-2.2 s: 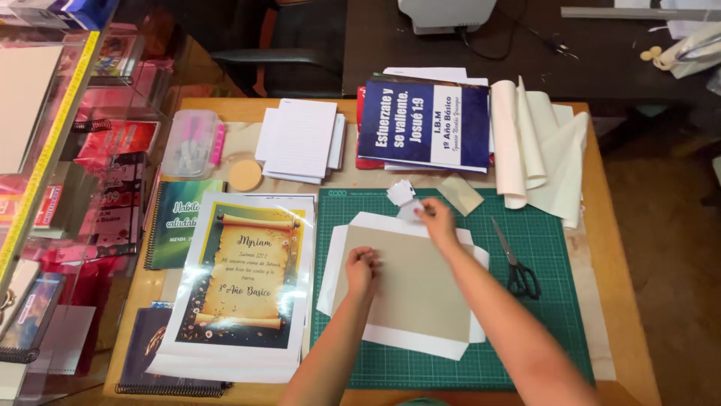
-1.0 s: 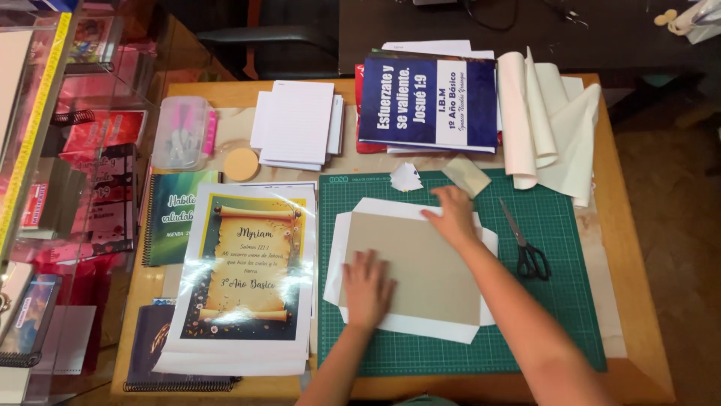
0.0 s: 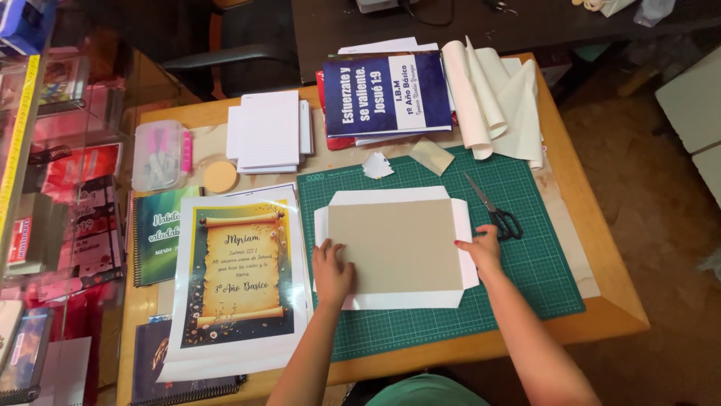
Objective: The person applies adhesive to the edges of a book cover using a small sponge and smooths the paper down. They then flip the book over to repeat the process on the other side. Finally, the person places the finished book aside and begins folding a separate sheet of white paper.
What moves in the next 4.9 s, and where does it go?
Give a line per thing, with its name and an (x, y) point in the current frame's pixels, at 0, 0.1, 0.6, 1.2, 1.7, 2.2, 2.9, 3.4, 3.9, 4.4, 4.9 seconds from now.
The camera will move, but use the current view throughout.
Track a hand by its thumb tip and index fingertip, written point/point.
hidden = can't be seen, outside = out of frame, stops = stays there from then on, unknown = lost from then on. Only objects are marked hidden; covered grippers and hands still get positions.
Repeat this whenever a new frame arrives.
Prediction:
cardboard book cover wrapped in yellow and navy paper: (394, 247) (395, 246) (421, 230) (403, 177) (390, 181) (397, 237) (401, 258) (394, 191) (415, 241) (405, 236) (400, 252)
left hand: (350, 265)/(342, 247) (345, 262)/(340, 248) (319, 243)/(314, 203) (330, 197)/(323, 190) (324, 214)/(319, 205) (312, 231)/(324, 221) (322, 240)/(331, 231) (334, 227)/(317, 216) (338, 223)/(337, 222) (334, 213)/(320, 210) (337, 225)/(336, 219)
right hand: (452, 242)/(475, 230) (454, 241)/(479, 224) (486, 229)/(495, 196) (508, 179)/(484, 193) (463, 207)/(461, 191) (469, 211)/(459, 205) (461, 227)/(446, 225) (451, 210)/(462, 192) (462, 216)/(457, 211) (463, 205)/(452, 200) (458, 203)/(446, 200)

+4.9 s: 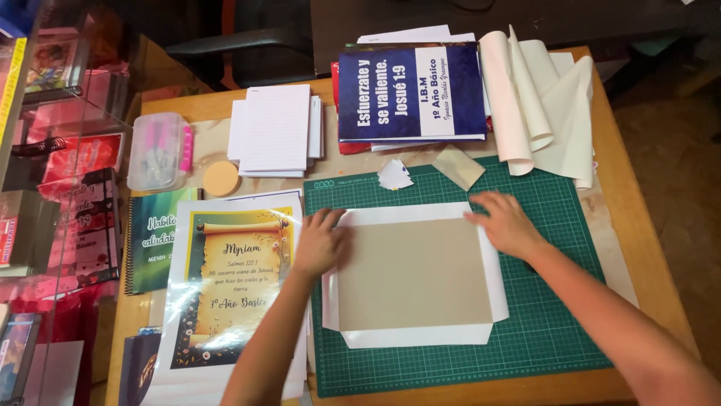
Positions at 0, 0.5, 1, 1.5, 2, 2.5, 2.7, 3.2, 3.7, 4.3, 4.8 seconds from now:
small beige smoothing pad: (458, 167) (451, 168) (424, 208) (381, 213) (331, 224) (417, 212) (345, 218) (437, 209) (336, 221) (401, 241) (404, 232)
left hand: (344, 240)/(343, 233) (424, 247)/(415, 199) (427, 256)/(421, 240) (440, 284)/(422, 241) (437, 294)/(427, 259) (438, 287)/(427, 249) (435, 287)/(426, 259) (439, 283)/(425, 246) (439, 288)/(430, 255) (438, 284)/(423, 266) (437, 283)/(419, 273)
right hand: (484, 222)/(470, 217) (455, 183)/(458, 148) (428, 214)/(425, 210) (392, 217)/(395, 214) (341, 227)/(344, 224) (431, 215)/(430, 212) (349, 221)/(357, 219) (449, 211)/(450, 208) (351, 223)/(350, 222) (420, 245)/(423, 247) (414, 241)/(403, 236)

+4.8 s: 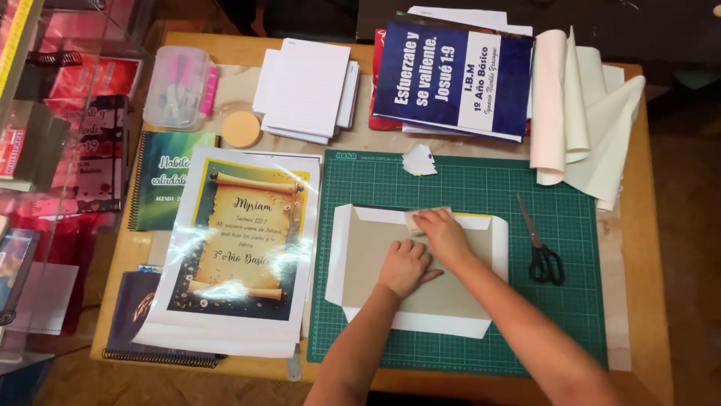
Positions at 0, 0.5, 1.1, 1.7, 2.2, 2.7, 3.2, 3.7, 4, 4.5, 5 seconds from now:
small beige smoothing pad: (426, 220) (399, 225) (397, 226) (377, 224) (361, 199) (363, 211) (427, 217) (426, 205) (416, 240) (452, 233) (457, 217)
right hand: (425, 229)/(415, 222) (397, 241)/(387, 228) (399, 242)/(390, 233) (386, 231)/(375, 227) (373, 203)/(359, 201) (374, 207)/(358, 211) (436, 221)/(418, 233) (431, 212)/(413, 209) (417, 249)/(400, 238) (455, 240)/(443, 224) (465, 226)/(453, 212)

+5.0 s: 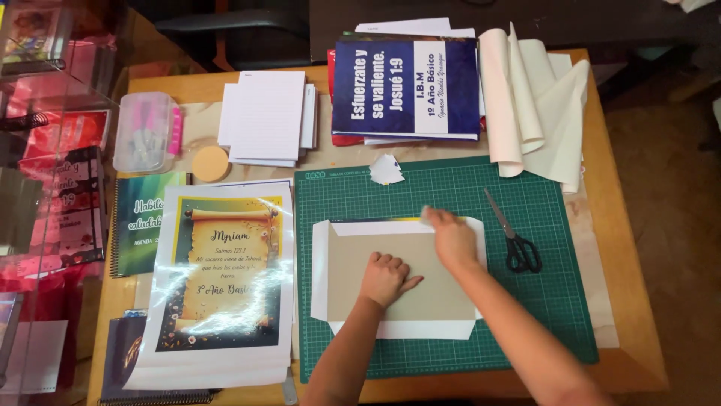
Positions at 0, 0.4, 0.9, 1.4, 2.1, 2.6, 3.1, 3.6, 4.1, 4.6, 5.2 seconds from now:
cardboard book cover wrapped in yellow and navy paper: (399, 270) (399, 269) (400, 270) (399, 271) (398, 269) (400, 266) (430, 209) (415, 194) (404, 231) (405, 270) (404, 199)
small beige smoothing pad: (431, 215) (366, 224) (428, 222) (435, 239) (441, 179) stops
left hand: (421, 279)/(402, 276) (421, 283)/(401, 279) (421, 278)/(402, 275) (421, 278)/(402, 274) (420, 277)/(401, 273) (419, 272)/(401, 272) (423, 314)/(413, 265) (348, 231)/(341, 226) (328, 240)/(334, 230) (325, 262)/(337, 239) (330, 231)/(319, 216)
right hand: (440, 224)/(427, 211) (378, 234)/(371, 220) (440, 225)/(428, 222) (437, 250)/(429, 242) (435, 195)/(425, 176) (386, 224)/(394, 218) (493, 186)/(493, 161) (489, 205)/(495, 181) (485, 218)/(482, 209) (476, 242)/(457, 230) (465, 215)/(479, 201)

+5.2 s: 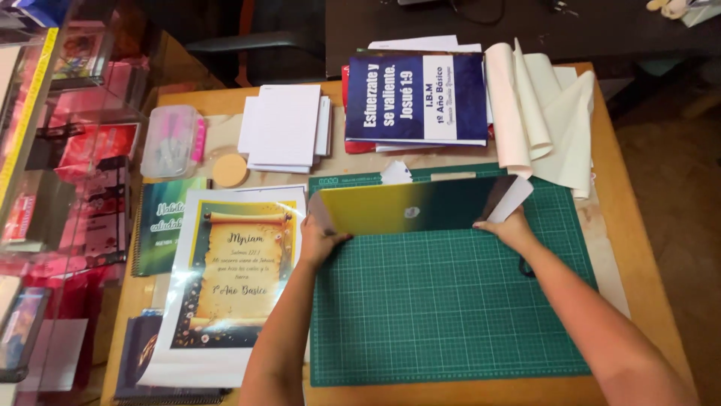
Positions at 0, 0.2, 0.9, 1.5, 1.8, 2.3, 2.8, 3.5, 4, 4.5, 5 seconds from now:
cardboard book cover wrapped in yellow and navy paper: (415, 209) (426, 240) (418, 215) (413, 277) (412, 277) (414, 281) (414, 275) stops
small beige smoothing pad: (453, 176) (453, 176) (453, 176) (453, 176) (448, 190) (430, 212) (393, 213) (428, 213) (380, 218) stops
left hand: (342, 240)/(331, 225) (341, 234)/(345, 234) (347, 238)/(332, 218) (337, 245)/(340, 242) (424, 261)/(407, 209) (433, 284)/(429, 258) (436, 282)/(428, 252) stops
right hand: (475, 225)/(489, 211) (482, 224)/(482, 225) (484, 230)/(490, 219) (487, 230)/(472, 228) (447, 198)/(441, 174) (435, 216)/(428, 210) (394, 217)/(398, 216) (432, 218)/(432, 215) (381, 222)/(389, 219) stops

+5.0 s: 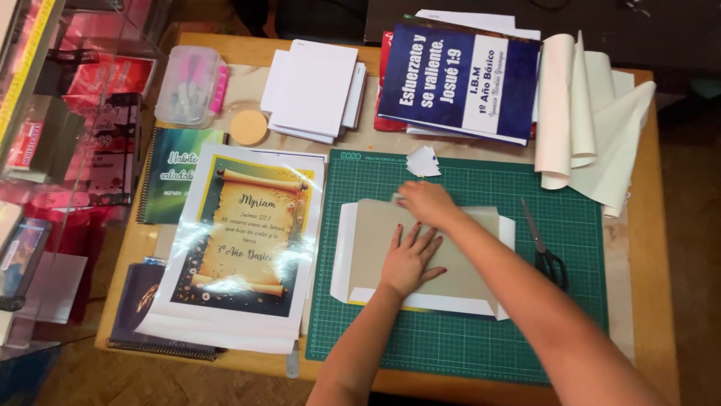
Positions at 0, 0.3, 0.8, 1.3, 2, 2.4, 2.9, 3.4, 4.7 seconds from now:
small beige smoothing pad: (399, 200) (422, 209) (452, 209) (441, 217) (454, 221) (440, 217) (393, 217) (367, 210) (400, 216)
left hand: (444, 270)/(441, 240) (442, 269)/(433, 245) (444, 270)/(427, 253) (442, 272)/(424, 255) (441, 272)/(423, 256) (441, 272)/(423, 256) (443, 258)/(433, 250) (438, 268)/(423, 263) (441, 272)/(423, 266)
right hand: (400, 202)/(406, 199) (425, 217)/(429, 214) (452, 213)/(453, 212) (448, 222)/(442, 213) (458, 228)/(447, 214) (447, 226)/(438, 217) (393, 228)/(393, 222) (376, 216)/(370, 213) (406, 210)/(392, 224)

